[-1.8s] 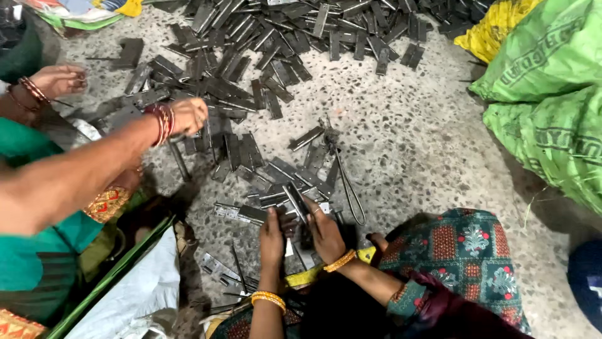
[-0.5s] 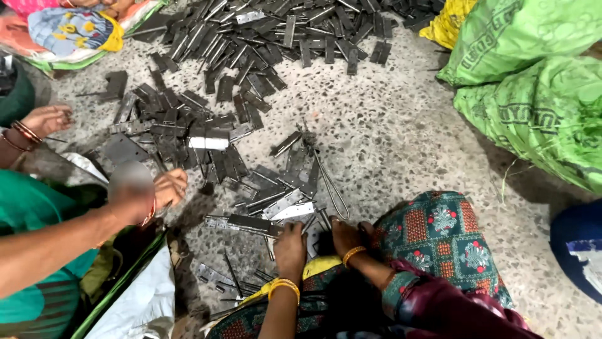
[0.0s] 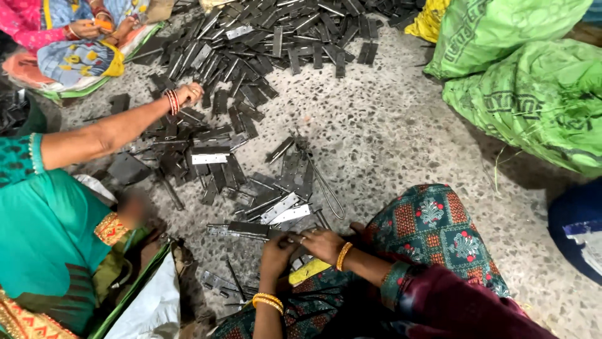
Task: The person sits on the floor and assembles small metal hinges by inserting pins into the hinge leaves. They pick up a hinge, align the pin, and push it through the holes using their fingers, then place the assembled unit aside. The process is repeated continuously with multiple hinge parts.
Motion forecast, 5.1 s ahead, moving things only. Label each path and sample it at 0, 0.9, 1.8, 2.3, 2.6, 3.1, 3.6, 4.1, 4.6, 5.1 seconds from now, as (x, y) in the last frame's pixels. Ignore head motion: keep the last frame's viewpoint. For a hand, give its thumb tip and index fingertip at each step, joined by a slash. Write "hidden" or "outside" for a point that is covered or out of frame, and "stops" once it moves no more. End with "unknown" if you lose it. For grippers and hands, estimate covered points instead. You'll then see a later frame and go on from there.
steel rod hammer: (322, 220) (322, 220) (310, 208) (310, 222) (312, 217) (321, 202) stops
stack of dark metal hinges: (293, 239) (295, 220) (303, 233) (299, 234) (299, 232) (272, 225) (261, 234) (281, 248) (281, 238) (267, 224)
left hand: (296, 243)/(293, 234) (298, 227)/(288, 213) (317, 262)/(291, 228) (314, 258)/(297, 233) (301, 247)/(289, 229) (270, 236)/(264, 236) (257, 231)/(243, 238) (273, 230)/(272, 234) (271, 226)/(277, 229) (266, 222)/(271, 219)
right hand: (312, 242)/(293, 231) (316, 232)/(313, 222) (319, 225)/(314, 204) (328, 239)/(310, 219) (330, 236)/(322, 223) (300, 212)/(296, 205) (290, 224)/(290, 217) (298, 241)/(303, 230) (295, 234)/(288, 233) (303, 195)/(301, 189)

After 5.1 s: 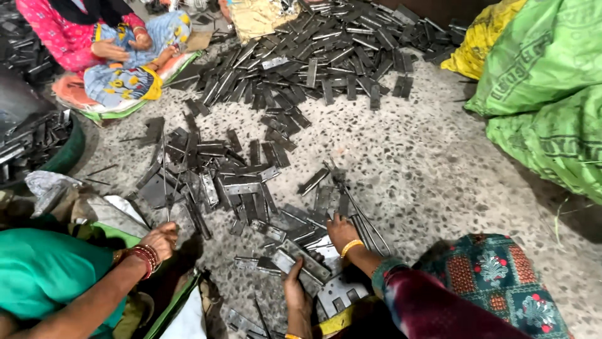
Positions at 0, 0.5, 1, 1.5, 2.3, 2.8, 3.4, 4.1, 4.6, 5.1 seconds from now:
stack of dark metal hinges: (301, 264) (306, 277) (308, 283) (287, 276) (316, 285) (311, 276) (281, 272) (287, 279) (315, 279) (317, 279)
left hand: (302, 262)/(303, 257) (298, 262)/(285, 265) (307, 268)/(299, 265) (282, 268)/(267, 277) (309, 261)/(304, 264) (308, 263)/(290, 263) (272, 262)/(281, 250) (283, 262)/(280, 262) (299, 259)/(308, 258) (319, 270)/(301, 265)
right hand: (335, 231)/(332, 224) (343, 269)/(348, 254) (332, 255)/(327, 246) (325, 256)/(322, 252) (330, 278)/(331, 275) (324, 251)/(323, 247) (327, 257)/(325, 251) (341, 275)/(343, 258) (329, 274)/(328, 260) (340, 251)/(338, 242)

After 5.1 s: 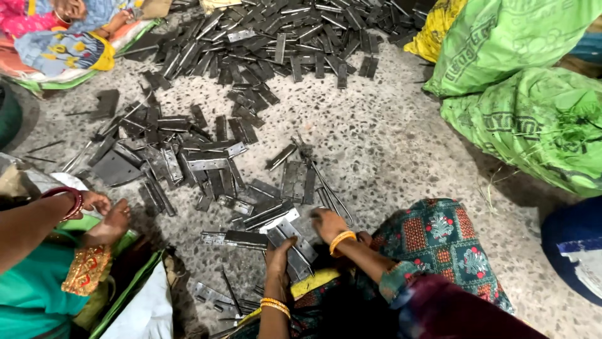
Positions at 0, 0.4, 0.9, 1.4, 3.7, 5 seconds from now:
steel rod hammer: (325, 202) (325, 201) (321, 195) (322, 221) (339, 240) (339, 240)
stack of dark metal hinges: (293, 248) (292, 234) (309, 250) (314, 252) hidden hidden
left hand: (295, 239)/(277, 236) (310, 237)/(285, 224) (323, 245)/(298, 239) (327, 246)/(305, 240) unknown
right hand: (315, 221)/(314, 213) (330, 216)/(330, 204) (331, 215)/(325, 193) (340, 240)/(329, 217) (335, 219)/(332, 213) (282, 237)/(279, 218)

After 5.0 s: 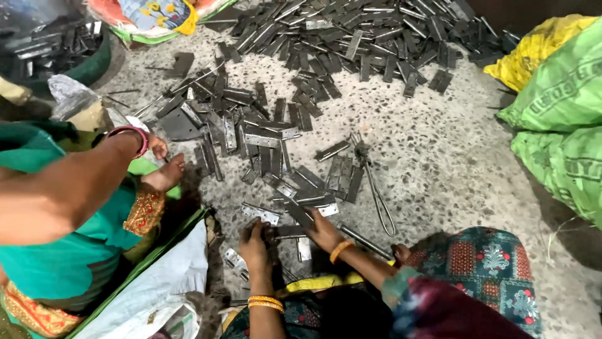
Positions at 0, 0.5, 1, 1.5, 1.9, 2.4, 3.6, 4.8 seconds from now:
stack of dark metal hinges: (258, 234) (314, 249) (266, 232) (267, 235) (287, 245) (254, 228) (287, 243) (257, 233)
left hand: (258, 223)/(260, 219) (303, 233)/(298, 239) (262, 223)/(246, 224) (266, 226)/(247, 228) (275, 228)/(270, 237) (256, 223)/(260, 216) (280, 228)/(279, 236) (256, 226)/(255, 225)
right hand: (309, 229)/(310, 210) (325, 241)/(320, 237) (304, 238)/(300, 232) (319, 240)/(321, 218) (331, 247)/(333, 241) (299, 248)/(305, 222) (329, 236)/(326, 228) (325, 231)/(326, 220)

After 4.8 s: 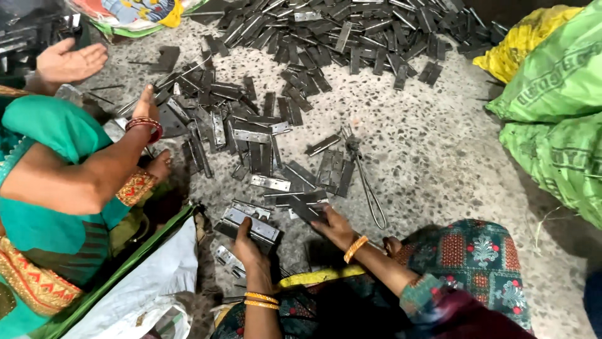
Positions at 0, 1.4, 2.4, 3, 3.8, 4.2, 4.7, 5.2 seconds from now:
stack of dark metal hinges: (249, 227) (292, 232) (253, 228) (271, 234) (288, 230) (257, 231) (254, 230) (276, 244)
left hand: (248, 219)/(247, 219) (283, 218)/(272, 231) (247, 218)/(248, 215) (275, 220)/(271, 222) (284, 219)/(282, 218) (241, 223)/(249, 214) (243, 218)/(243, 215) (276, 225)/(273, 228)
right hand: (318, 224)/(319, 213) (315, 236)/(313, 226) (311, 209)/(307, 194) (331, 236)/(329, 231) (310, 209)/(309, 205) (280, 185)/(280, 179) (298, 203)/(294, 194) (339, 250)/(339, 243)

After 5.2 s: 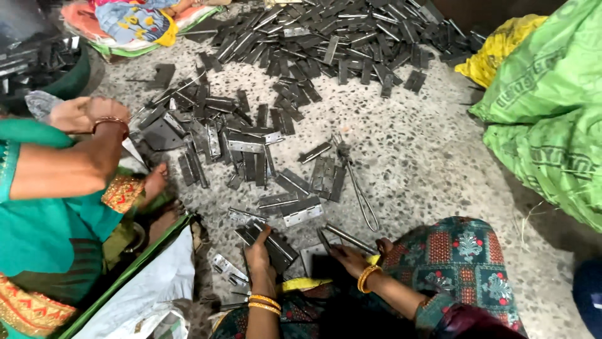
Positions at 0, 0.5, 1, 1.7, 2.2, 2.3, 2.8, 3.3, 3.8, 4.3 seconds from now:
steel rod hammer: (350, 239) (350, 239) (350, 239) (340, 237) (334, 208) (332, 190) (342, 218) (345, 231) stops
stack of dark metal hinges: (268, 245) (304, 253) (309, 247) (301, 251) (319, 247) (320, 243) (325, 243) (330, 254) (397, 240) hidden
left hand: (267, 227)/(265, 230) (302, 233)/(300, 244) (304, 234)/(299, 239) (311, 243)/(291, 239) (336, 246)/(319, 231) (337, 246)/(320, 231) (339, 245)/(327, 234) (331, 244)/(327, 246) (343, 221)/(337, 220) (310, 231)/(312, 228)
right hand: (331, 250)/(332, 244) (323, 249)/(321, 238) (335, 236)/(334, 234) (353, 244)/(351, 238) (347, 219)/(344, 209) (349, 215)/(346, 198) (353, 231)/(348, 215) (338, 237)/(335, 236) (401, 246)/(391, 239) outside

